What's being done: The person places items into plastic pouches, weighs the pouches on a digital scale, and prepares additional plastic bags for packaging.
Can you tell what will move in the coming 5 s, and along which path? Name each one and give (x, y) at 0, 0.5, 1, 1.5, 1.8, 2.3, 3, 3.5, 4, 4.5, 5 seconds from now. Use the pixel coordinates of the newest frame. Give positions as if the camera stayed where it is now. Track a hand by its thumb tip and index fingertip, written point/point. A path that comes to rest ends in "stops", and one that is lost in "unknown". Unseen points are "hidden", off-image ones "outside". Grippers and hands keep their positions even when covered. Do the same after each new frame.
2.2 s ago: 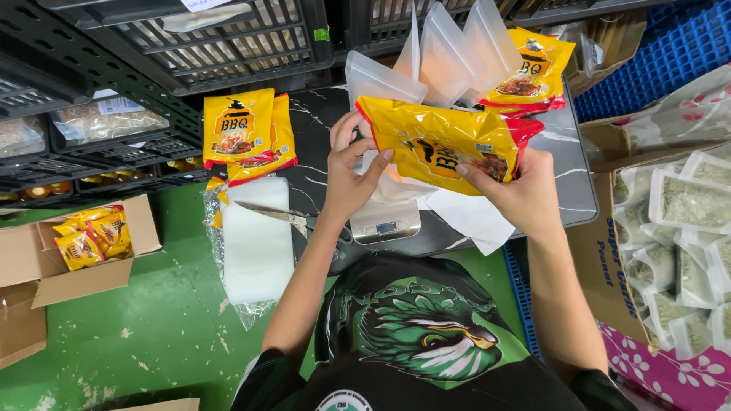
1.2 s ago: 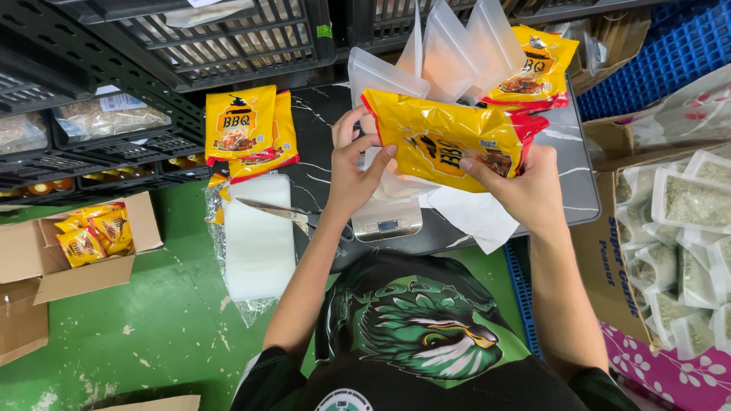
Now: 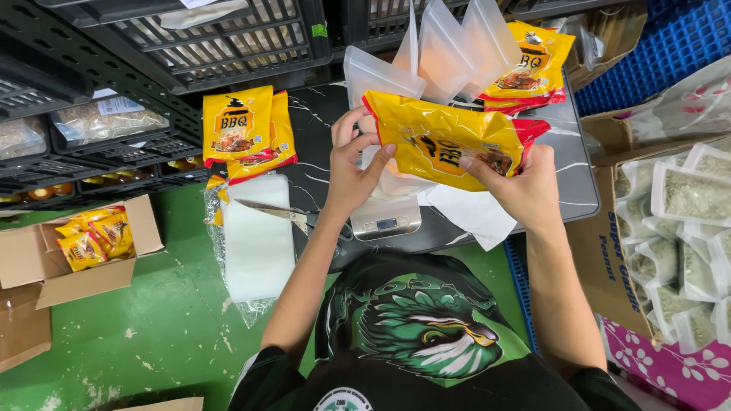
opened yellow BBQ seasoning packet: (451, 142) (450, 141) (449, 140) (448, 139) (448, 140) (448, 140) (447, 139) (448, 140) (497, 116) (500, 116) (478, 102)
left hand: (395, 146)/(392, 143) (393, 144)/(390, 142) (392, 143)/(388, 141) (391, 144)/(388, 140) (391, 145)/(388, 141) (392, 145)/(388, 139) (390, 147)/(388, 141) (391, 146)/(389, 140) (361, 135)/(366, 116) (337, 149)/(341, 136) (364, 188)/(361, 162)
right hand: (461, 162)/(473, 139) (460, 159)/(470, 138) (458, 160)/(468, 137) (457, 158)/(467, 137) (456, 158)/(466, 137) (457, 157)/(467, 138) (460, 165)/(469, 139) (459, 162)/(470, 140) (490, 134)/(504, 118) (504, 144)/(479, 145) (496, 126)/(449, 108)

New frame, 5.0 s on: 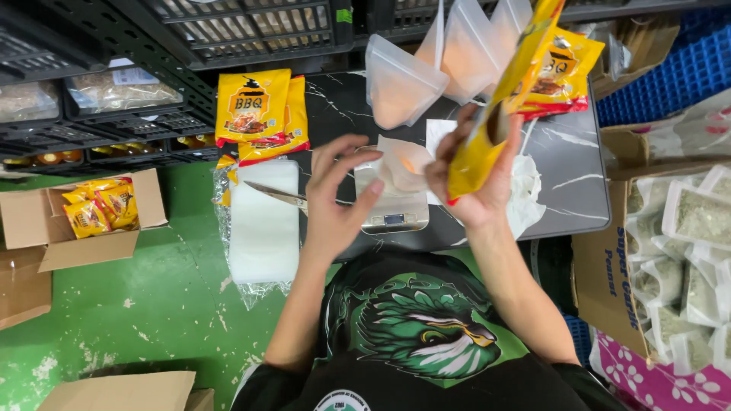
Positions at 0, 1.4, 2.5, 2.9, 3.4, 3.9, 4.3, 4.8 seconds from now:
opened yellow BBQ seasoning packet: (503, 103) (299, 132) stops
translucent pouch of orange powder: (403, 164) (403, 164) (386, 182) (376, 184) (377, 187) (383, 177) (387, 169) (412, 178)
crumpled white tissue: (524, 186) (515, 174) (402, 151) (403, 169) (428, 190) (425, 164) (435, 171) (520, 145)
left hand: (380, 181)/(380, 155) (307, 179)/(258, 176) (392, 175)/(363, 141) (394, 179)/(388, 174) (406, 137)/(403, 132) (409, 177)/(405, 155) (380, 136)/(383, 136) (395, 157)/(398, 149)
right hand: (521, 129)/(474, 106) (502, 184)/(512, 175) (414, 160)/(422, 165) (394, 184)/(400, 176) (405, 224)/(420, 216) (410, 167)/(423, 172) (421, 183)/(439, 186) (522, 145)/(514, 144)

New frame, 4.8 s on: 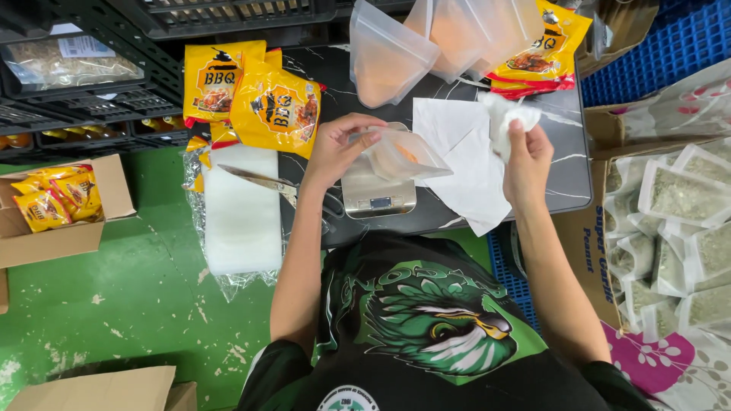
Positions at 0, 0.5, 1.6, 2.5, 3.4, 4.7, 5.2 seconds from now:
translucent pouch of orange powder: (402, 156) (403, 153) (395, 180) (440, 79) stops
crumpled white tissue: (511, 121) (478, 173) stops
empty translucent zip pouch: hidden hidden hidden hidden (237, 208) (268, 275) (285, 231)
yellow packet corner scraps: (201, 158) (201, 158) (201, 158) (201, 158) (201, 158) (201, 158) (209, 141)
left hand: (383, 133)/(386, 125) (385, 133)/(388, 127) (392, 185)/(400, 190) (396, 92)/(396, 88) (259, 237)/(205, 251) (214, 191)/(198, 174) (216, 137)/(194, 127)
right hand: (513, 121)/(505, 120) (433, 179)/(439, 156) (410, 184)/(410, 194) (498, 70)/(495, 56) (297, 227)/(277, 204) (276, 254)/(283, 258) (298, 211)/(305, 217)

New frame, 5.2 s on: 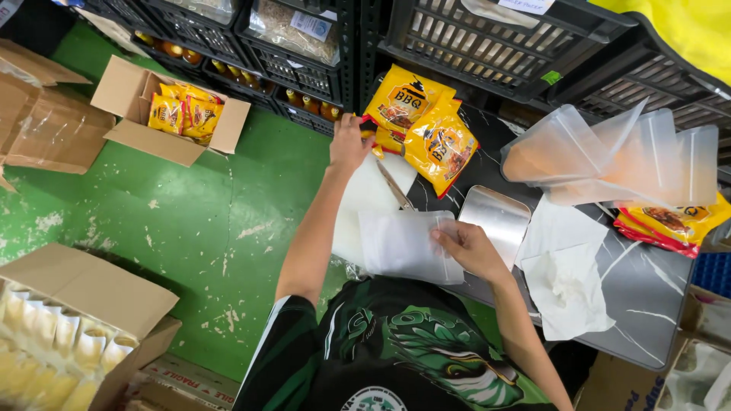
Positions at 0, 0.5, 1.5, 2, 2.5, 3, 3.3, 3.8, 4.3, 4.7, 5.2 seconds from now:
empty translucent zip pouch: (410, 244) (399, 242) (542, 313) (556, 317) (624, 328) outside outside (657, 329) (552, 271) (509, 272) (481, 205)
yellow packet corner scraps: (370, 140) (376, 151) (403, 178) (382, 249) (595, 228) (644, 272) (672, 278) stops
left hand: (372, 139)/(361, 124) (372, 147)/(382, 140) (410, 177)/(412, 169) (383, 255)/(381, 239) (597, 238)/(611, 235) (649, 269)/(656, 269) outside (675, 360)/(657, 308) (534, 275)/(531, 276) (520, 281)/(507, 275) (472, 248)/(478, 246)
right hand: (433, 235)/(432, 242) (425, 232)/(425, 243) (588, 321)/(580, 320) (603, 318)/(593, 314) (671, 324)/(663, 325) outside outside (689, 303)/(673, 336) (545, 301)/(556, 254) (517, 288)/(528, 238) (483, 251)/(477, 234)

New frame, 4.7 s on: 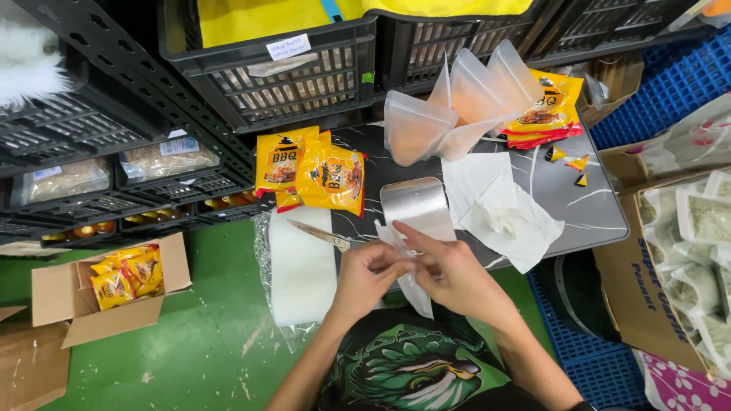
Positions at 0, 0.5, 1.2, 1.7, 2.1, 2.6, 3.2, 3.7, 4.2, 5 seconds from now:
empty translucent zip pouch: (404, 263) (361, 218) (369, 208) (354, 199) (379, 198) (390, 210) (375, 237) (355, 248) stops
left hand: (418, 264)/(407, 265) (379, 257)/(383, 251) (383, 244)/(380, 250) (385, 246)/(384, 247) (404, 248)/(399, 256) (417, 264)/(415, 247) (320, 220)/(310, 208) (306, 233)/(299, 225) (304, 237)/(297, 231) (296, 237)/(292, 235)
right hand: (419, 271)/(400, 226) (385, 255)/(371, 245) (400, 253)/(385, 241) (398, 250)/(385, 224) (408, 244)/(388, 228) (402, 248)/(405, 223) (397, 244)/(398, 243) (382, 253)/(380, 245) (384, 258)/(377, 249) (376, 261)/(372, 245)

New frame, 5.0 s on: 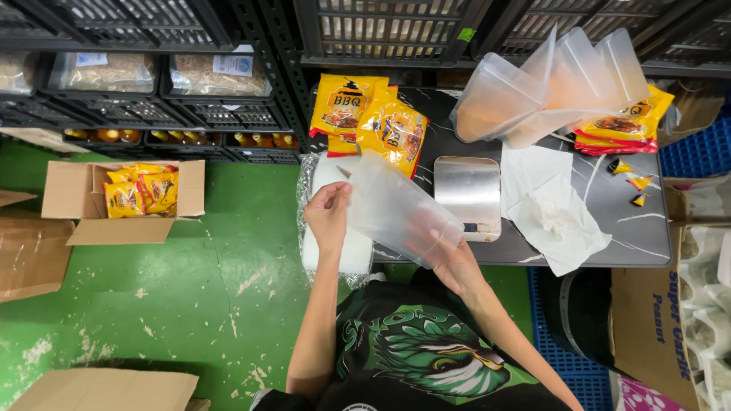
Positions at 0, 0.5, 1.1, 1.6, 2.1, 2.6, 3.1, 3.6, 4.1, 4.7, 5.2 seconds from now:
empty translucent zip pouch: (402, 211) (411, 202) (408, 205) (403, 208) (402, 210) (400, 210) (397, 214) (397, 212) (400, 210) (396, 217) (392, 230)
left hand: (349, 186)/(346, 184) (368, 181)/(357, 172) (362, 185)/(353, 177) (352, 191)/(346, 181) (351, 197)/(347, 184) (348, 199)/(344, 187) (343, 205)/(347, 195) (342, 204)/(349, 195) (347, 198)/(357, 191) (353, 200)/(349, 201) (331, 240)/(328, 236)
right hand: (429, 229)/(426, 212) (437, 224)/(436, 210) (433, 226)/(431, 213) (428, 231)/(428, 216) (425, 235)/(426, 219) (417, 237)/(421, 222) (414, 239)/(416, 224) (412, 237)/(415, 225) (413, 232)/(418, 221) (409, 242)/(416, 231) (435, 241)/(433, 232)

